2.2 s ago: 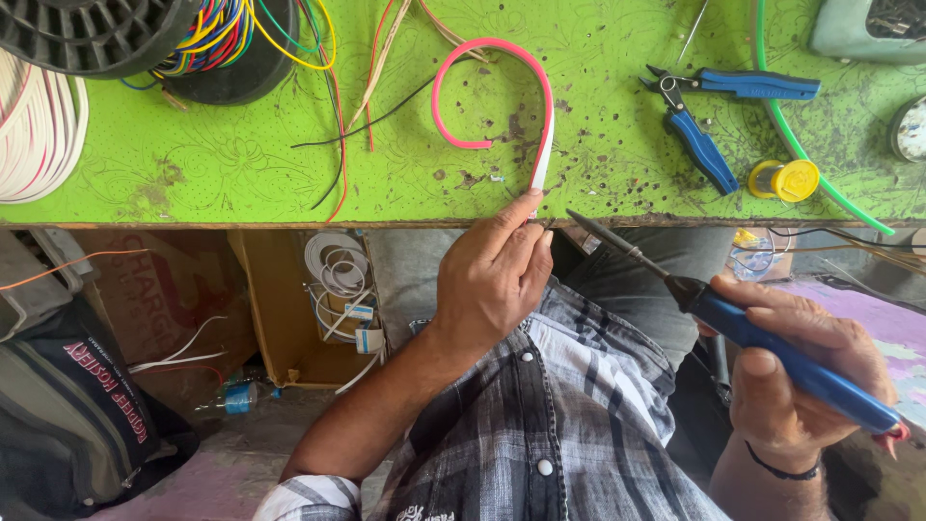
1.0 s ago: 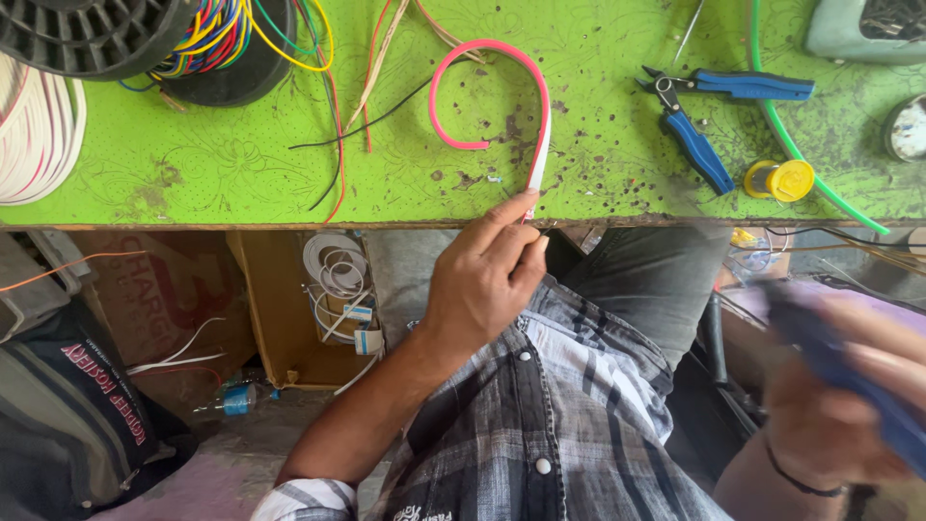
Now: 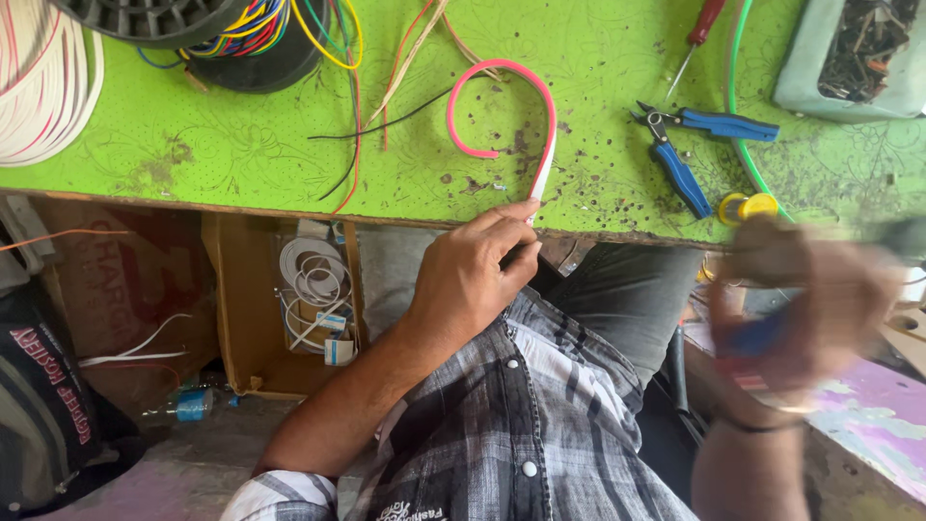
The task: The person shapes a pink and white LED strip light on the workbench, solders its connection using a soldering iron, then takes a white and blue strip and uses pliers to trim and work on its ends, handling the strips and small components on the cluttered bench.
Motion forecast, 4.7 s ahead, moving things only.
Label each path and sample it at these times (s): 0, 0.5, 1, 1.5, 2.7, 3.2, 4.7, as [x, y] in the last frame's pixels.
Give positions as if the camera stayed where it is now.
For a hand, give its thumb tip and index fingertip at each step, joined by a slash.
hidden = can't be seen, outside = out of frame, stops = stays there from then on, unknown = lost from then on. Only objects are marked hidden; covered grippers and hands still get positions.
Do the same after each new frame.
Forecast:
blue-handled soldering iron: [810, 297] [664, 216] [656, 220] [678, 214] [574, 196] [572, 181] [663, 309]
small round flux tin: [767, 249] [573, 252] [566, 259] [592, 243] [615, 193] stops
left hand: [533, 251]/[523, 246] [539, 255]/[526, 245] [536, 251]/[524, 243] [534, 252]/[522, 244] [526, 263]/[517, 252] [523, 249]/[521, 230] [522, 234]/[513, 229]
right hand: [713, 265]/[784, 243] [555, 275]/[586, 232] [550, 282]/[582, 239] [568, 266]/[602, 221] [545, 276]/[538, 250] [536, 263]/[528, 239] [665, 329]/[687, 306]

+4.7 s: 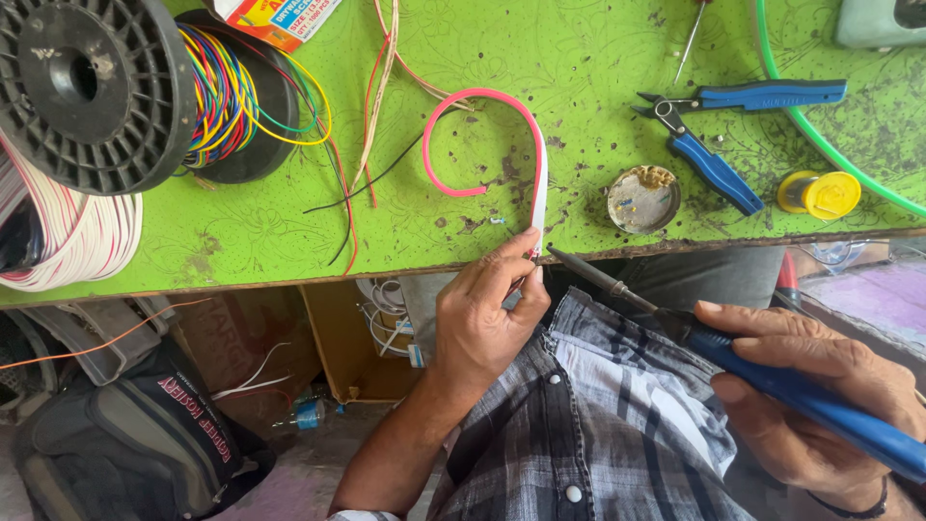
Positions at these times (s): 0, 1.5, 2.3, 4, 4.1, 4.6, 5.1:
pink and white LED strip: [514, 101] [515, 101] [514, 101] [523, 83] stops
blue-handled soldering iron: [716, 344] [698, 338] [719, 348] hidden hidden hidden hidden
left hand: [539, 269]/[525, 268] [537, 270]/[524, 267] [537, 269]/[525, 267] [542, 293]/[532, 272] [521, 290]/[530, 256] [513, 291]/[525, 249] [513, 287]/[522, 252]
right hand: [721, 368]/[746, 340] [704, 355]/[729, 329] [730, 376]/[765, 348] unknown

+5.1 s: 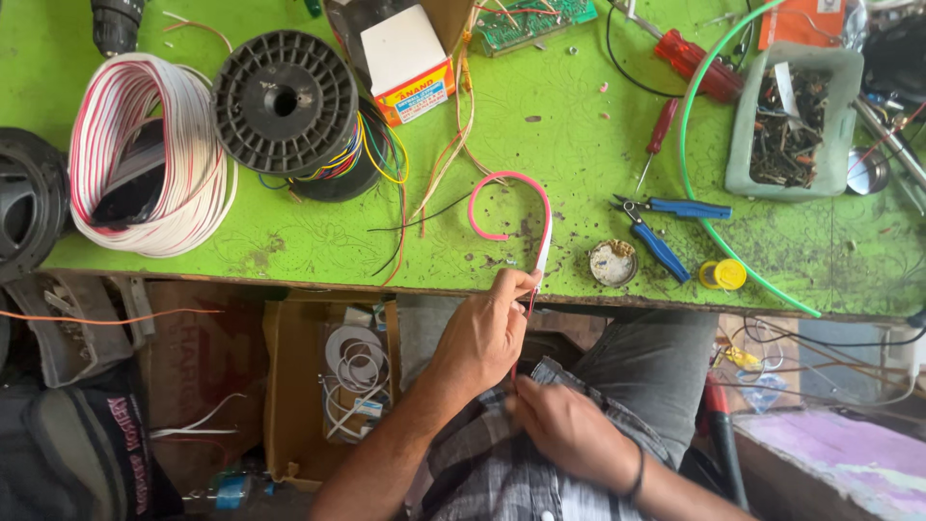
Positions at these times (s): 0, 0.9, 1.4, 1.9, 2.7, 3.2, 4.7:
pink and white LED strip: [532, 184] outside outside stops
short black wire: [428, 217] [428, 217] [428, 217] [422, 198] [552, 171] [557, 166] [557, 166]
short red wire: [434, 171] [434, 171] [434, 171] [433, 170] [552, 176] [582, 163] [582, 163]
left hand: [516, 301]/[527, 275] [417, 221]/[412, 211] [396, 226]/[392, 211] [389, 227]/[381, 210] [426, 210]/[414, 198] outside outside
right hand: [514, 399]/[513, 393] outside [487, 127]/[477, 112] [452, 194]/[440, 154] [578, 184]/[585, 167] [612, 241]/[616, 233] [594, 240]/[603, 223]

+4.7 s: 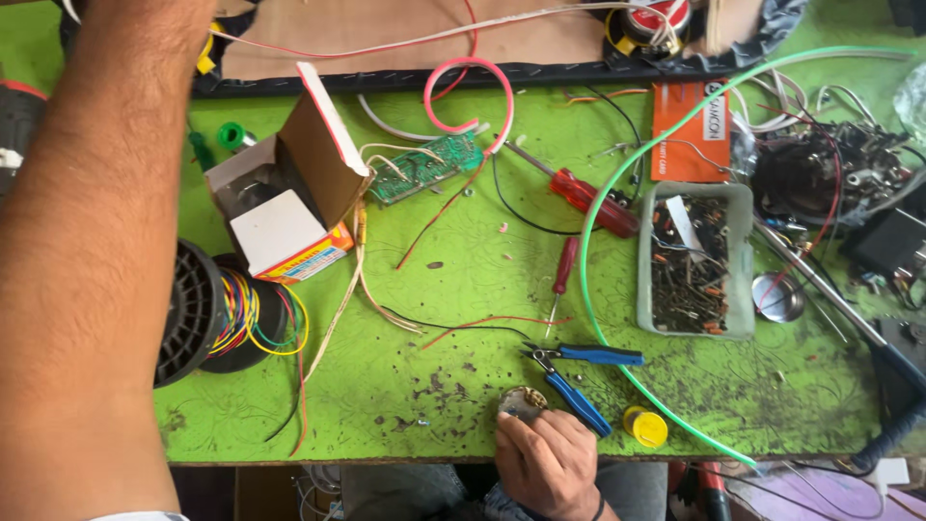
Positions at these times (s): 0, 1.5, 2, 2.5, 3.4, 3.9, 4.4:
pink and white LED strip: [485, 64] hidden [100, 170] [109, 190] stops
white and blue LED strip: hidden hidden hidden hidden [401, 49] [238, 286] [416, 501]
curved white LED strip: [388, 129] hidden [69, 153] [53, 209] stops
green circuit board with cream wires: [424, 166] [424, 166] [424, 166] [424, 166] [423, 126] [417, 164] [417, 164]
right hand: [502, 423]/[506, 411] [506, 410]/[506, 402] [509, 401]/[510, 394] [504, 410]/[504, 402] [502, 424]/[501, 419] [509, 452]/[510, 422] [487, 515]/[475, 491]

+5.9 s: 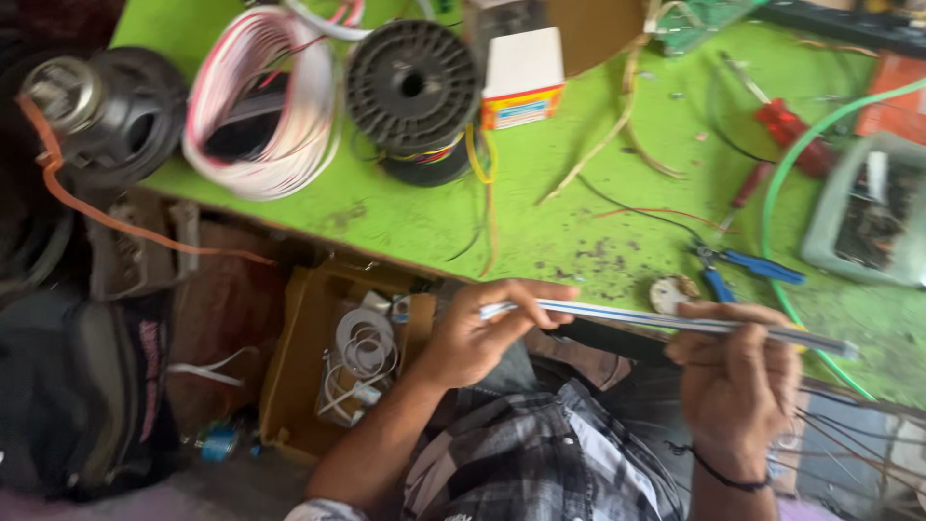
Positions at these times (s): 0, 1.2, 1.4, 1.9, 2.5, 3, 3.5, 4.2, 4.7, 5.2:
blue-handled cutting pliers: [723, 268] [723, 268] [723, 268] [723, 268] [723, 268] [727, 264] [809, 257] [631, 341] [624, 346] [617, 346]
white and blue LED strip: [658, 320] [545, 237] [586, 147] [540, 125] [528, 212] [555, 180] [528, 205] [526, 236] [516, 235] [517, 243]
left hand: [537, 311]/[545, 319] [552, 320]/[545, 298] [609, 234]/[569, 145] [512, 193]/[522, 154] [561, 273]/[580, 252] [620, 216]/[633, 208] [603, 218]/[616, 207] [592, 295]/[596, 278] [590, 304]/[588, 287] [587, 301]/[584, 291]
right hand: [758, 327]/[727, 317] [665, 310]/[693, 271] [700, 298]/[750, 249] [687, 327]/[722, 303] [755, 345]/[742, 327] [717, 310]/[778, 252] [795, 284]/[822, 241] [619, 362]/[661, 294] [618, 371]/[655, 298] [613, 361]/[640, 300]

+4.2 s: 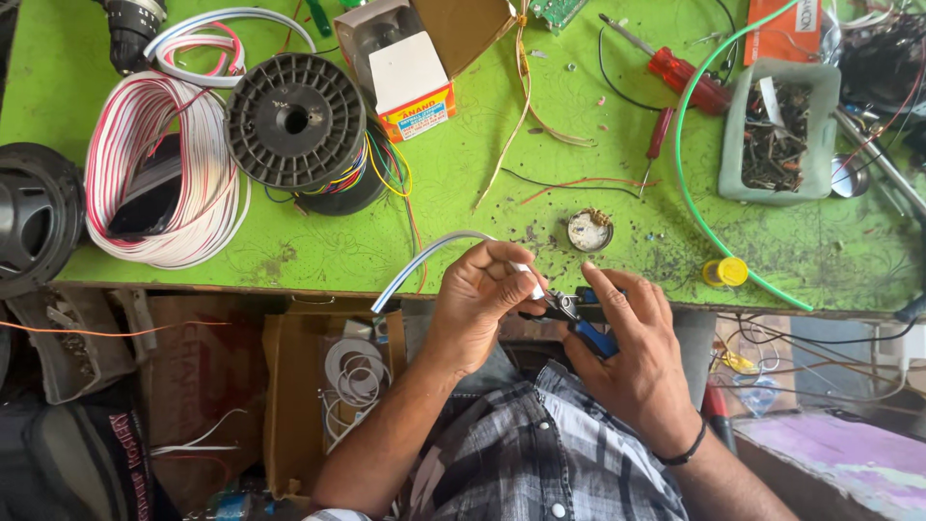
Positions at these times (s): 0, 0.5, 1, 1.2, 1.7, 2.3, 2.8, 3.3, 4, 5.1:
blue-handled cutting pliers: [582, 311] [581, 318] [578, 318] [581, 316] [584, 316] [583, 314] [578, 324] [602, 331] [624, 334] [610, 335]
white and blue LED strip: [451, 237] [443, 238] [447, 245] [451, 248] [451, 242] [418, 200] [462, 206] [501, 194] [495, 236] [498, 227]
left hand: [527, 279]/[528, 261] [529, 288]/[525, 271] [528, 284]/[523, 275] [532, 290]/[528, 281] [534, 295]/[530, 287] [529, 278]/[523, 262] [534, 287]/[524, 273] [555, 291]/[538, 277] [565, 314]/[559, 273] [560, 309]/[565, 273]
right hand: [569, 336]/[589, 262] [572, 345]/[587, 266] [569, 335]/[577, 271] [570, 336]/[581, 263] [570, 338]/[578, 264] [556, 331]/[572, 280] [550, 335]/[564, 285] [574, 341]/[595, 281] [604, 355]/[630, 286] [600, 347]/[604, 292]

